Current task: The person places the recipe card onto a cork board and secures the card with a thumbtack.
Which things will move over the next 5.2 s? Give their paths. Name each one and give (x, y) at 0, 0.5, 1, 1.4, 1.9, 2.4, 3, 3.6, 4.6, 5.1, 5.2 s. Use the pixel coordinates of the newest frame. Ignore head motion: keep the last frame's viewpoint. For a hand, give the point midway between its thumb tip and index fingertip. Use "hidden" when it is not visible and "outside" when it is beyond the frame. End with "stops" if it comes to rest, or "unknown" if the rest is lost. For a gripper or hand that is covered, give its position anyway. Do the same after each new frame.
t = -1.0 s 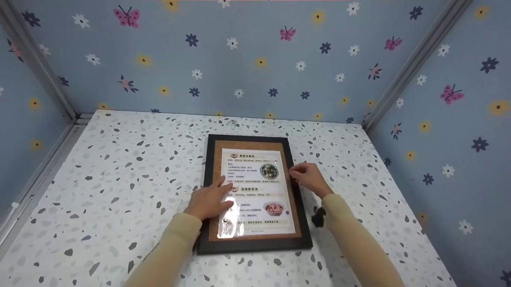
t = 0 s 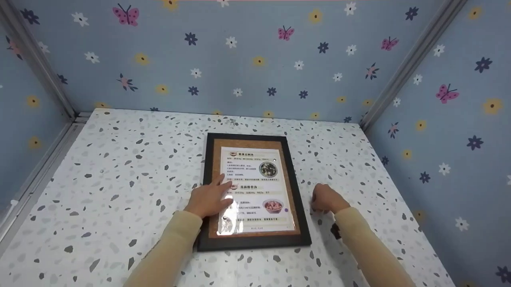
small thumbtack: hidden (304, 200) (283, 185) (265, 168) (249, 160) (234, 155) (229, 156) (229, 157) hidden hidden hidden

